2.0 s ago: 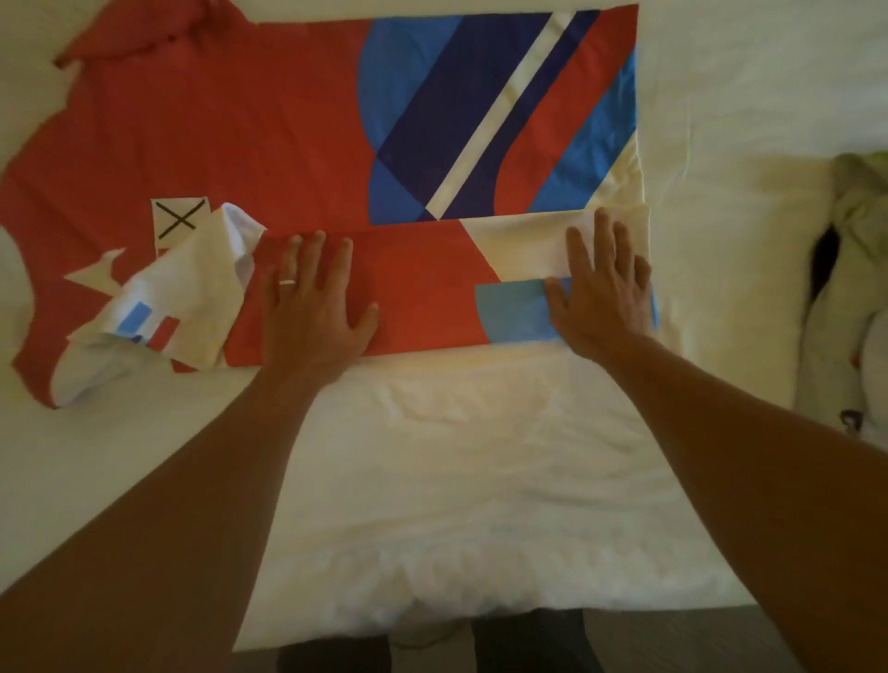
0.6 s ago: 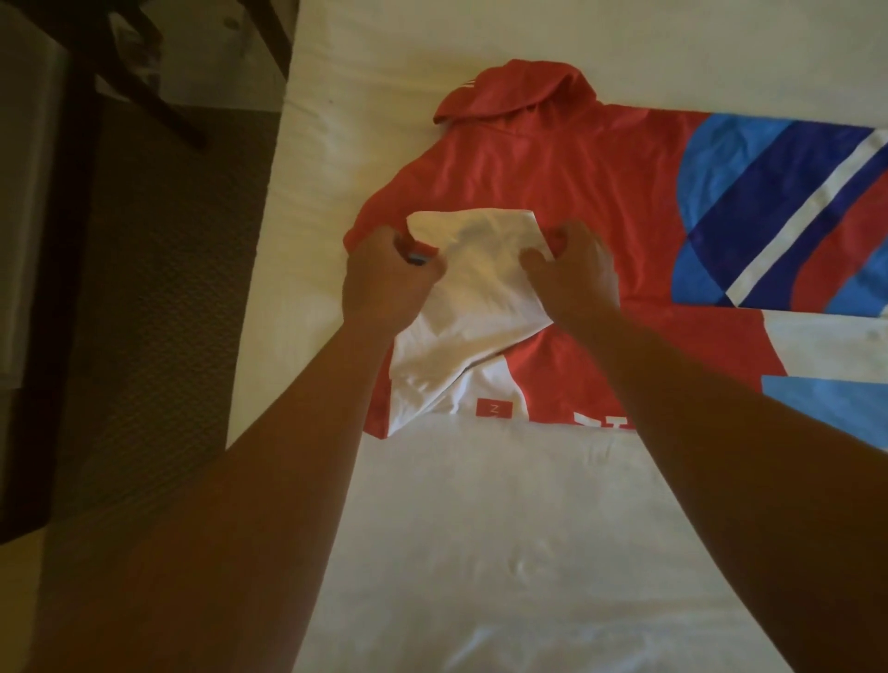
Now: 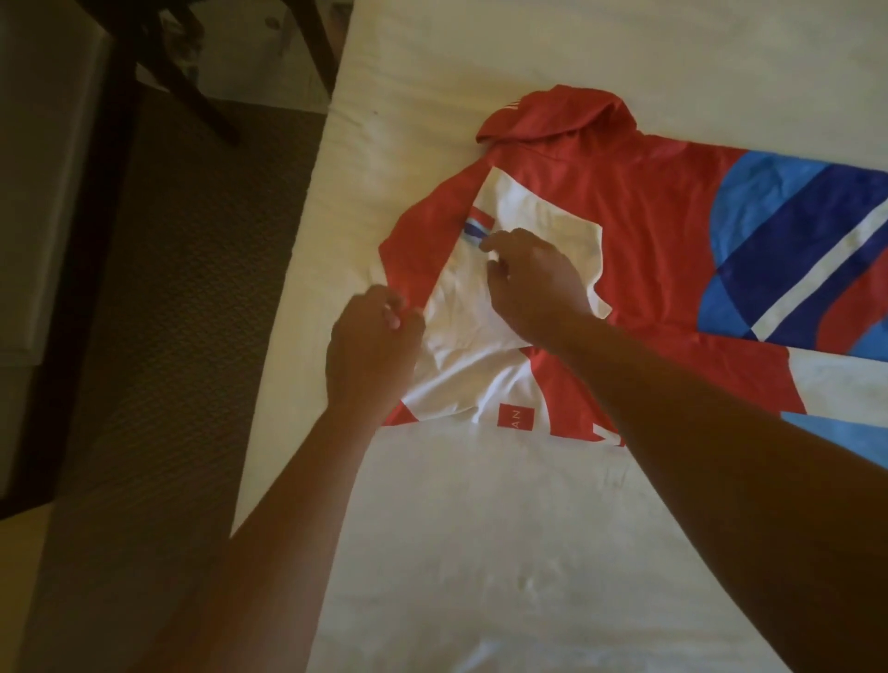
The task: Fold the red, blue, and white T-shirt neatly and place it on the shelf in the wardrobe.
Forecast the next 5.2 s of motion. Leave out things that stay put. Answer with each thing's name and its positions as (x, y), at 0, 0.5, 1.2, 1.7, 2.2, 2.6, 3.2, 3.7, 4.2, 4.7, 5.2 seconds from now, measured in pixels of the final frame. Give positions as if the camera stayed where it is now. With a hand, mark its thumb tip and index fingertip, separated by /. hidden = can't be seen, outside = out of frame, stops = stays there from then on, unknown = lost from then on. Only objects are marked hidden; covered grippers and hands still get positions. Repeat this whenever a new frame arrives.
red, blue and white T-shirt: (652, 298) (631, 299) (639, 295) (646, 295) (663, 298) (687, 306) (689, 315) (685, 311) (688, 301) (681, 306) (723, 329)
left hand: (409, 307)/(406, 310) (383, 403)/(380, 399) (449, 395)/(418, 335) (461, 395)/(422, 334) (446, 378)/(427, 346) (439, 381)/(417, 358) (429, 408)/(417, 397) (506, 404)/(474, 369) (644, 271)/(627, 268) (641, 190)/(666, 128) (664, 222)/(670, 207)
right hand: (496, 254)/(484, 237) (482, 234)/(474, 227) (495, 262)/(503, 213) (502, 219)/(504, 196) (563, 276)/(566, 265) (611, 407)/(619, 402) (604, 443)/(609, 438) (578, 394)/(593, 350) (828, 302)/(815, 294) outside outside

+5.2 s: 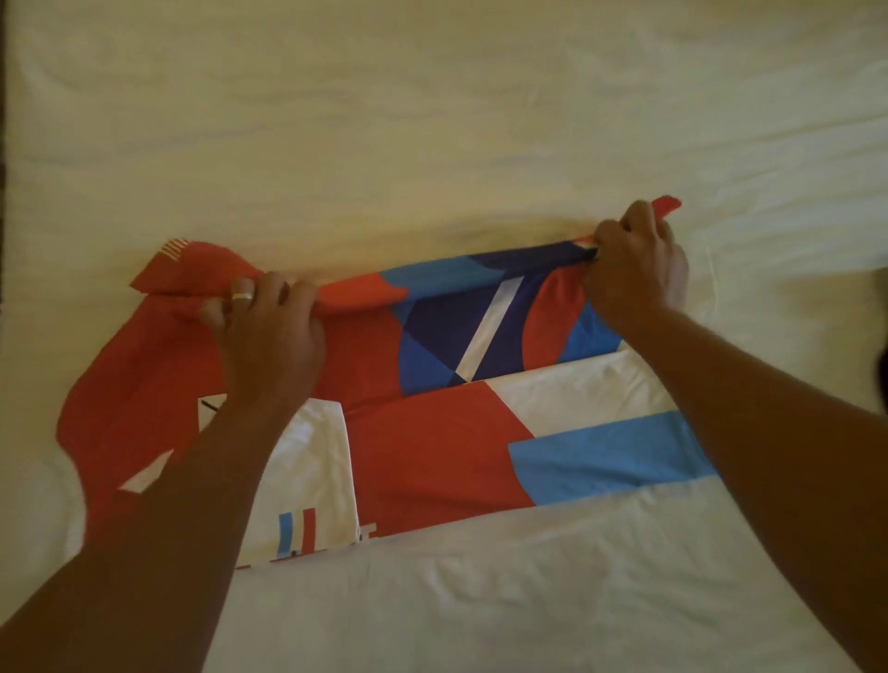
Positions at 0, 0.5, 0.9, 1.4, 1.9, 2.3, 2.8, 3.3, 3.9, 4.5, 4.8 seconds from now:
red, blue and white T-shirt: (395, 395) (393, 433) (392, 437) (399, 425) (374, 432) (349, 439) (280, 476) (318, 481) (303, 490) (341, 468) (300, 486)
left hand: (296, 316)/(301, 299) (331, 446)/(324, 446) (382, 427)/(363, 422) (449, 406)/(410, 349) (341, 466)/(321, 427) (231, 522)/(195, 478) (170, 526)/(167, 488) (143, 548)/(159, 548) (123, 541)/(134, 546) (190, 609)/(179, 608) (86, 534)/(86, 535)
right hand: (617, 257)/(614, 250) (678, 389)/(669, 381) (632, 374)/(637, 374) (591, 348)/(618, 299) (436, 373)/(442, 348) (230, 322)/(264, 312) (149, 367)/(159, 370) (289, 496)/(291, 509) (267, 529)/(275, 529) (305, 558)/(308, 570) (236, 539)/(248, 559)

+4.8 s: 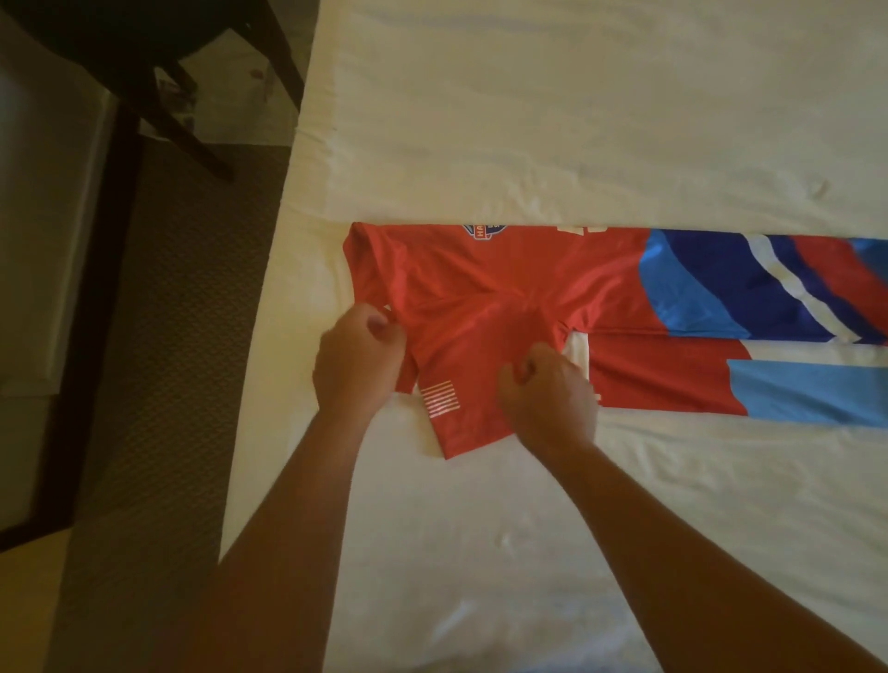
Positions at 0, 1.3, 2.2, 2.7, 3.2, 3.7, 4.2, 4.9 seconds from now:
red, blue and white T-shirt: (610, 322) (593, 313) (604, 311) (603, 306) (623, 316) (628, 318) (672, 318) (693, 316)
left hand: (394, 324)/(392, 326) (365, 250)/(348, 220) (411, 219)/(403, 231) (423, 215)/(407, 194) (506, 280)/(478, 227) (723, 402)/(717, 368) (878, 433)/(866, 396) outside
right hand: (515, 362)/(527, 379) (433, 421)/(439, 394) (575, 234)/(565, 243) (565, 237)/(568, 218) (550, 276)/(563, 237) (805, 324)/(799, 300) outside outside

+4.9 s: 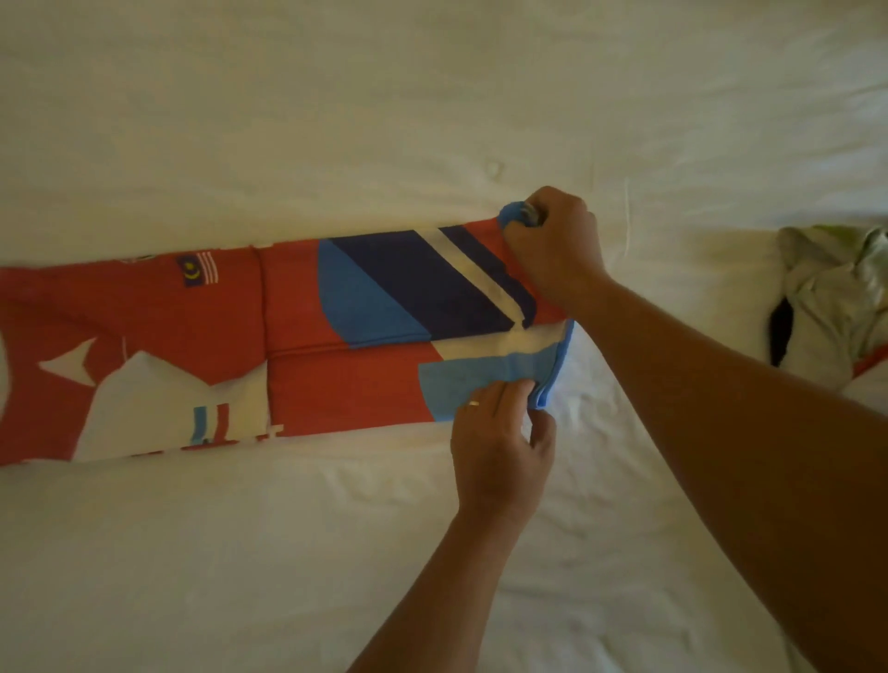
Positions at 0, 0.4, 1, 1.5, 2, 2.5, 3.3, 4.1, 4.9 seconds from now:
red, blue and white T-shirt: (284, 340) (179, 360) (94, 362) (74, 356) (94, 357) (153, 353) (143, 353) (29, 338) (215, 460)
left hand: (530, 403)/(529, 388) (320, 440)/(316, 413) (53, 446)/(57, 420) outside (29, 344)/outside (70, 322)/(34, 277) (64, 327)/(51, 280) outside (126, 602)/(129, 596)
right hand: (521, 223)/(523, 231) (297, 229)/(294, 241) (56, 275)/(48, 277) outside/(3, 286) (79, 279)/(97, 274) (200, 308)/(237, 261) (204, 313)/(207, 270) (166, 249)/(171, 264) (358, 545)/(347, 497)

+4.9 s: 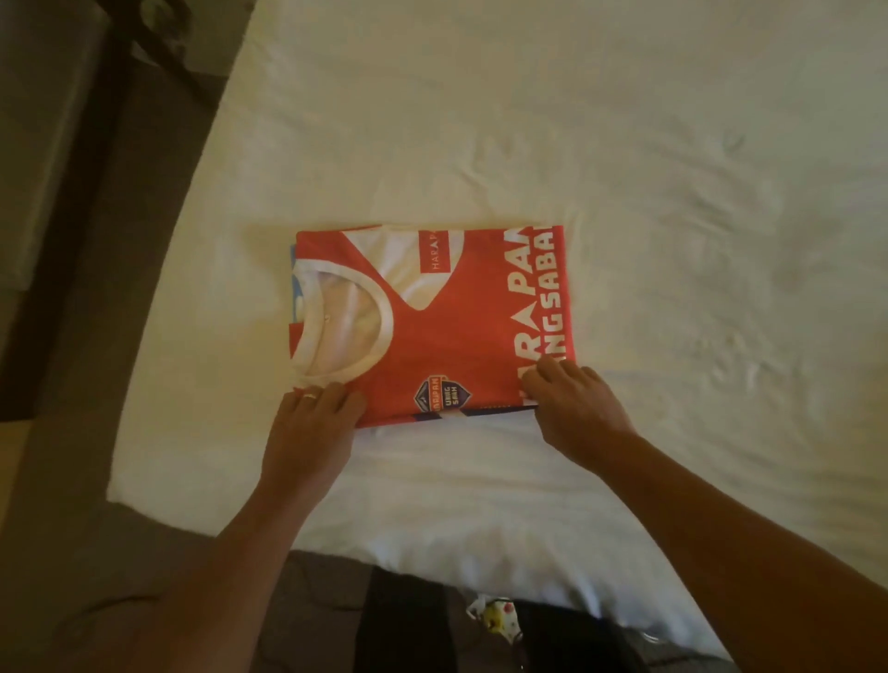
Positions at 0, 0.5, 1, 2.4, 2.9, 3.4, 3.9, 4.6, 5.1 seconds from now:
red, blue and white T-shirt: (434, 323) (428, 329) (421, 328) (264, 500) outside outside outside outside outside
left hand: (338, 416)/(344, 411) (400, 329)/(384, 322) (402, 310)/(367, 261) outside outside outside unknown
right hand: (533, 432)/(533, 389) (490, 334)/(501, 319) (474, 315)/(492, 272) (407, 322)/(395, 251) outside outside unknown

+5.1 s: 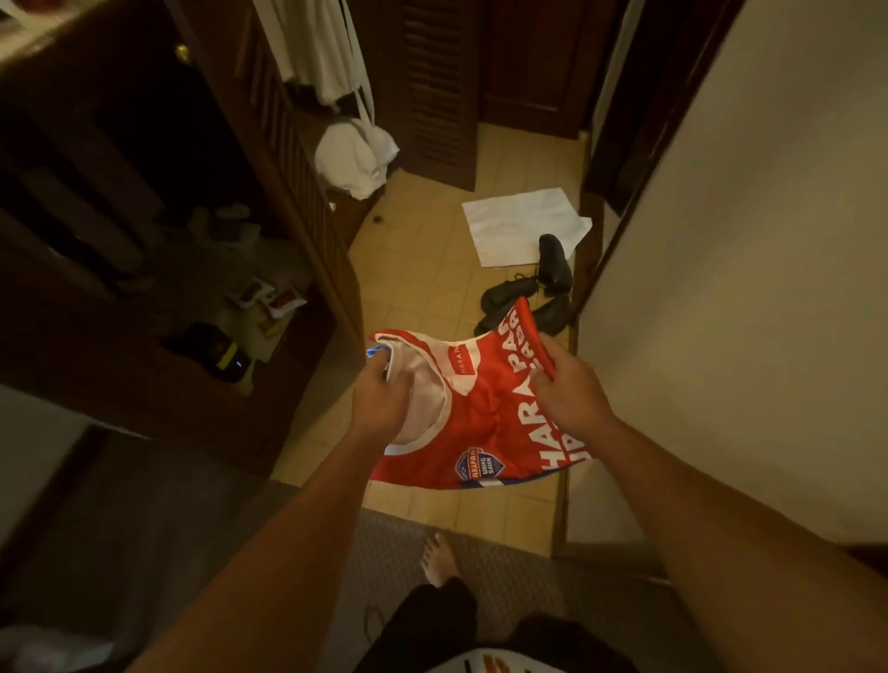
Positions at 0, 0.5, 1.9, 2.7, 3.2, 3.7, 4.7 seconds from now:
red, blue and white T-shirt: (473, 407) (458, 234) (361, 16) (292, 57) (277, 124) (260, 134) (251, 151)
left hand: (405, 365)/(404, 355) (398, 203)/(397, 200) (318, 10)/(309, 13) (258, 63)/(240, 68) (248, 131)/(242, 128) (230, 147)/(221, 140) (240, 152)/(222, 154)
right hand: (529, 361)/(533, 333) (509, 196)/(512, 185) outside (300, 32)/(287, 25) (281, 100)/(273, 96) (261, 102)/(252, 97) (254, 132)/(246, 124)

